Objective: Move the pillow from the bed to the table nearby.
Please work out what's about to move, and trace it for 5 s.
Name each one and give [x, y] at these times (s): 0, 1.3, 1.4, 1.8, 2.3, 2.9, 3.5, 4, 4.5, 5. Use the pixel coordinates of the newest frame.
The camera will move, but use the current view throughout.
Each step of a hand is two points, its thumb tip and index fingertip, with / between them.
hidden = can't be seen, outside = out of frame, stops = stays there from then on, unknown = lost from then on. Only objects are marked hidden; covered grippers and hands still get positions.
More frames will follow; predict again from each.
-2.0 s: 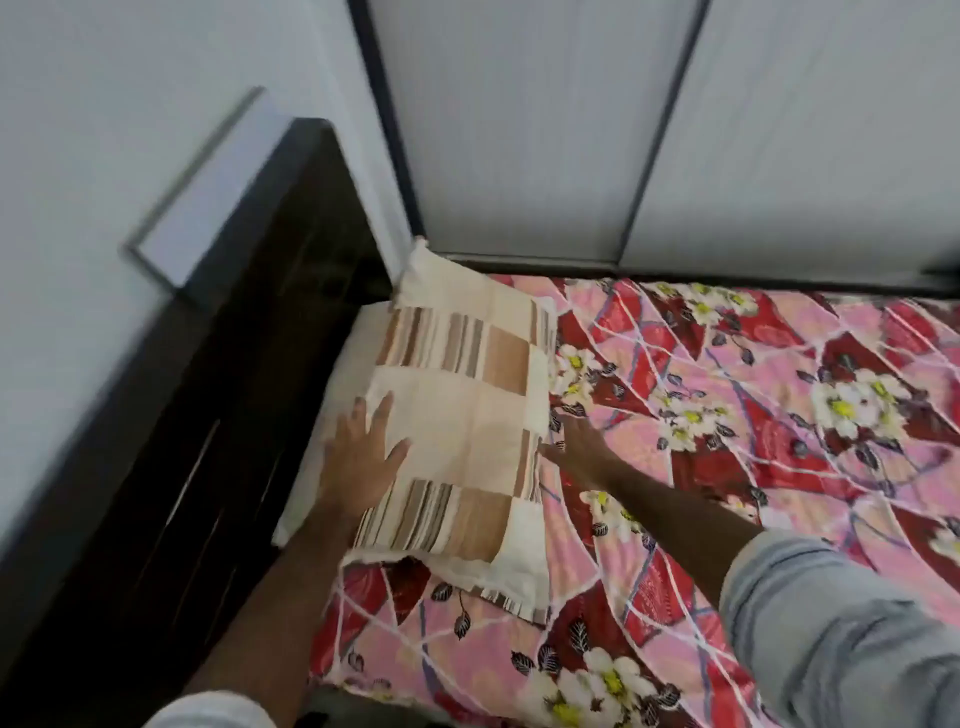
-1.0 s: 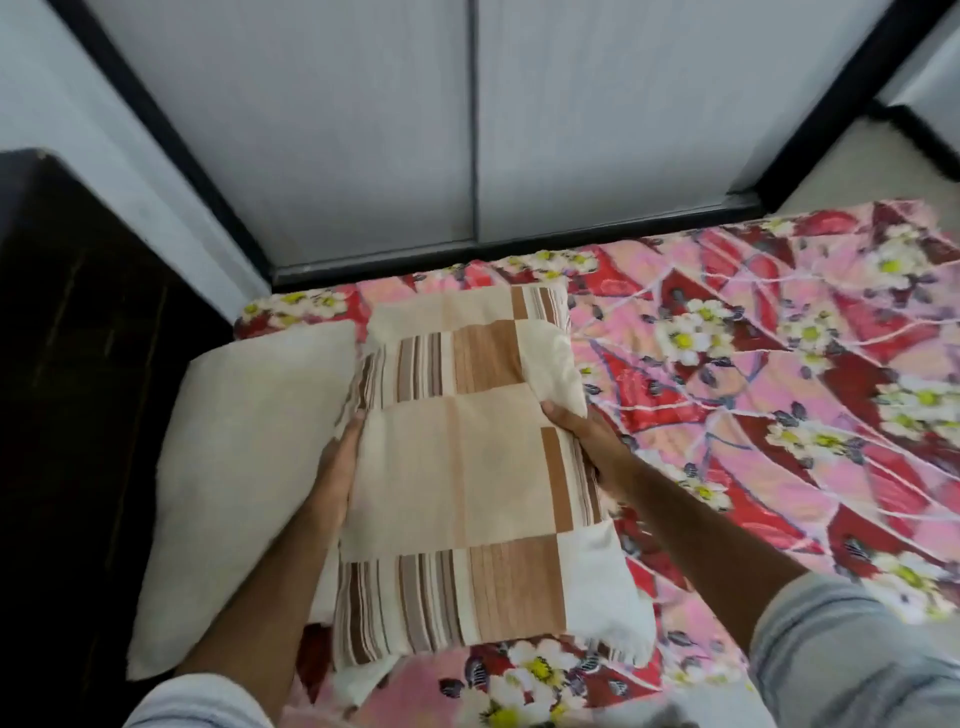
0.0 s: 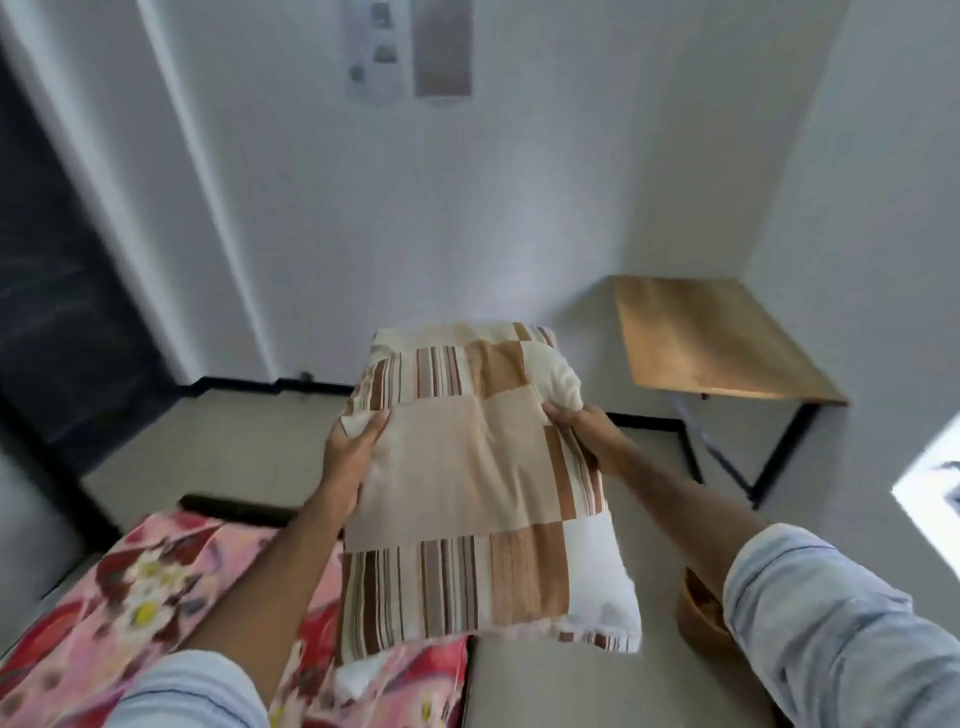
brown striped patchwork pillow: [473, 473] [722, 309] [724, 320] stops
left hand: [390, 412]/[379, 415] [720, 284]/[712, 267] [721, 294]/[711, 288] [715, 304]/[707, 290] [608, 321]/[574, 314] outside unknown
right hand: [543, 409]/[543, 413] [735, 282]/[751, 275] [726, 305]/[739, 294] [727, 305]/[739, 297] [627, 313]/[612, 301] [524, 701]/[421, 674] unknown

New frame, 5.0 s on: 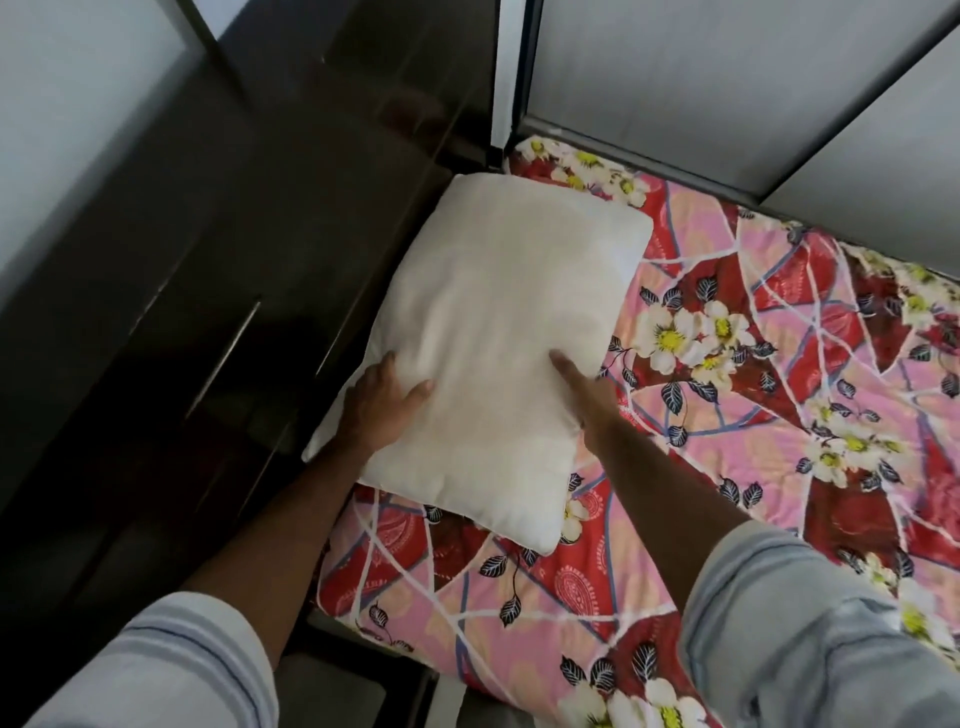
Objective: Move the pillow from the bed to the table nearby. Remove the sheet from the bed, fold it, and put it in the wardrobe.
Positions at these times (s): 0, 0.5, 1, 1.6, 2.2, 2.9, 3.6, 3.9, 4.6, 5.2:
plain white pillow: [487, 348] [594, 384] outside hidden hidden hidden hidden hidden hidden hidden
left hand: [428, 384]/[388, 357] [472, 356]/[446, 341] outside unknown
right hand: [551, 355]/[563, 364] [736, 469]/[718, 436] unknown

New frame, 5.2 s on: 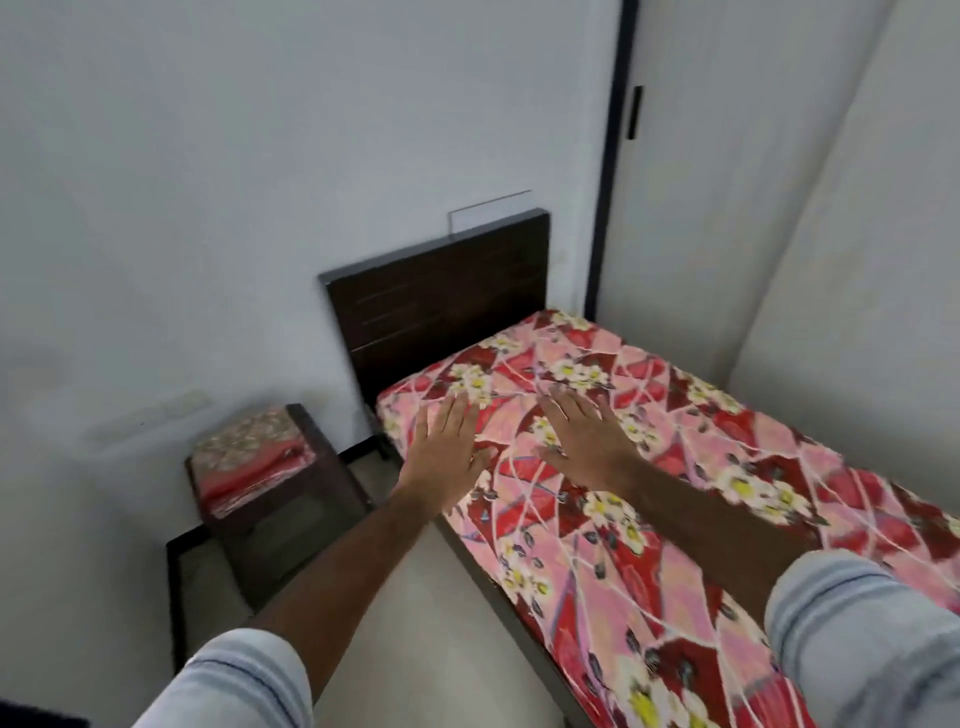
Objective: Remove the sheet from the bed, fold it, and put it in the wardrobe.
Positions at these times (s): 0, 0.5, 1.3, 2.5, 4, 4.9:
pink floral bed sheet: [690, 503] [690, 503] [690, 503] [476, 363] [554, 381] [569, 387]
left hand: [493, 444]/[475, 399] [392, 372]/[373, 360] [381, 375]/[378, 367] [431, 382]/[434, 381] [505, 368]/[504, 355] [515, 368]/[523, 357]
right hand: [536, 444]/[542, 392] [435, 379]/[429, 352] [412, 372]/[413, 364] [447, 386]/[443, 387] [528, 339]/[540, 347] [559, 377]/[567, 390]

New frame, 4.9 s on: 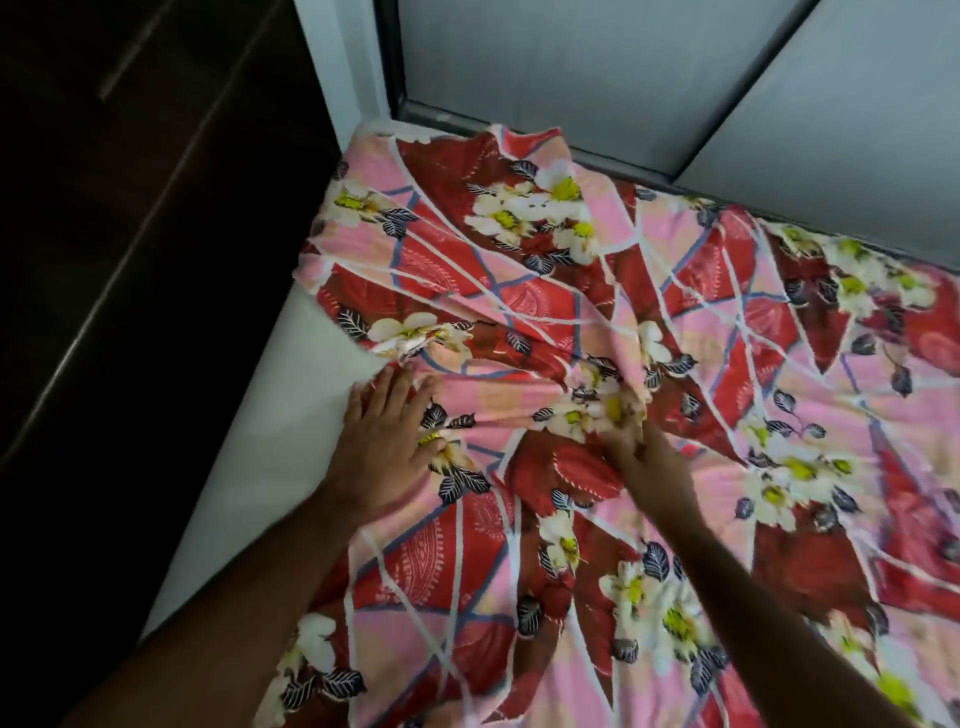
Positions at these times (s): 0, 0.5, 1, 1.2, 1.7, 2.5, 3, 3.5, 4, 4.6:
pink floral bed sheet: [645, 450] [719, 606] outside outside outside outside outside outside outside outside
left hand: [438, 432]/[428, 374] outside outside outside outside outside outside outside outside outside
right hand: [601, 430]/[620, 440] outside outside outside outside outside outside outside outside outside

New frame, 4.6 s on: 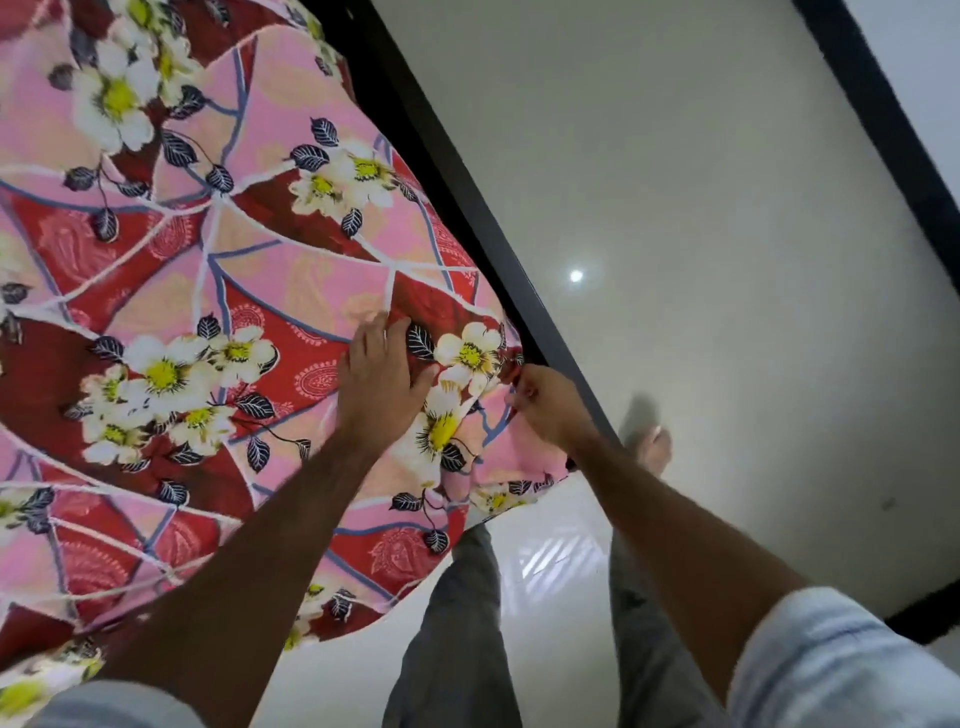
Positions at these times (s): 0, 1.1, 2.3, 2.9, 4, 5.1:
pink floral bed sheet: [210, 345] [109, 268] outside outside outside outside
left hand: [432, 365]/[400, 323] [396, 237]/[371, 245] outside outside/[145, 5] outside outside
right hand: [506, 397]/[520, 401] [484, 113]/[484, 120] outside outside outside outside

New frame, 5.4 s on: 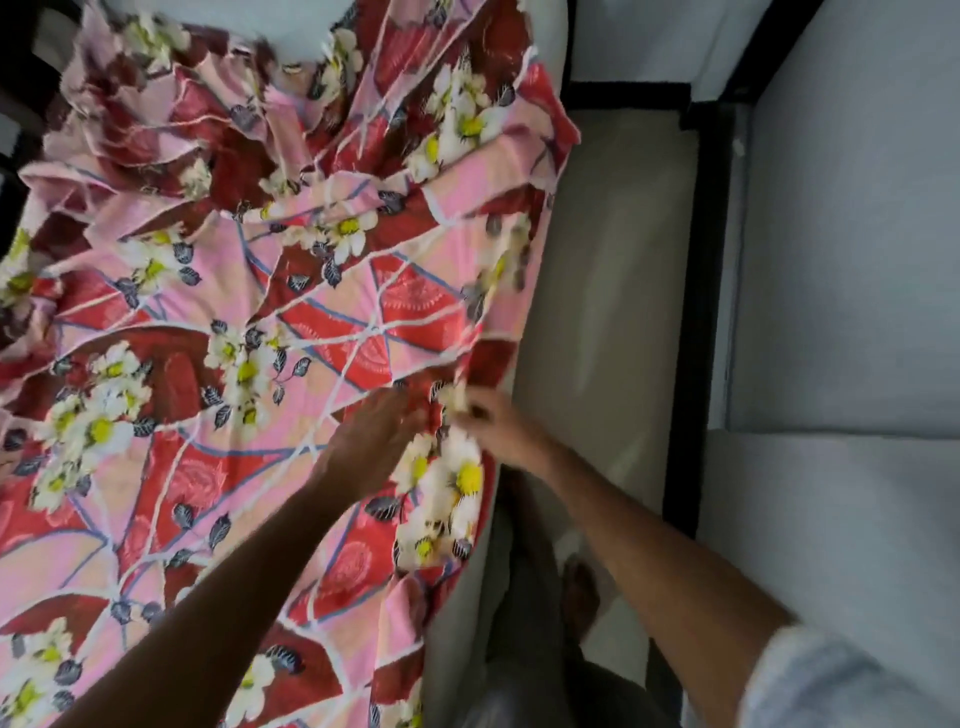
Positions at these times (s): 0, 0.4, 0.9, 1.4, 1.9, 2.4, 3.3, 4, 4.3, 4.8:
pink floral bed sheet: [240, 383] [267, 270] [254, 172] [263, 163] [183, 214] outside stops
left hand: [422, 415]/[417, 399] [433, 285]/[429, 255] [416, 152]/[393, 149] [451, 183]/[428, 152] [373, 173]/[376, 192] [177, 428]/[77, 411] unknown
right hand: [441, 419]/[446, 418] [529, 248]/[544, 274] [470, 263]/[472, 254] outside/[463, 12] [507, 79]/[467, 74] [235, 296]/[164, 264] unknown

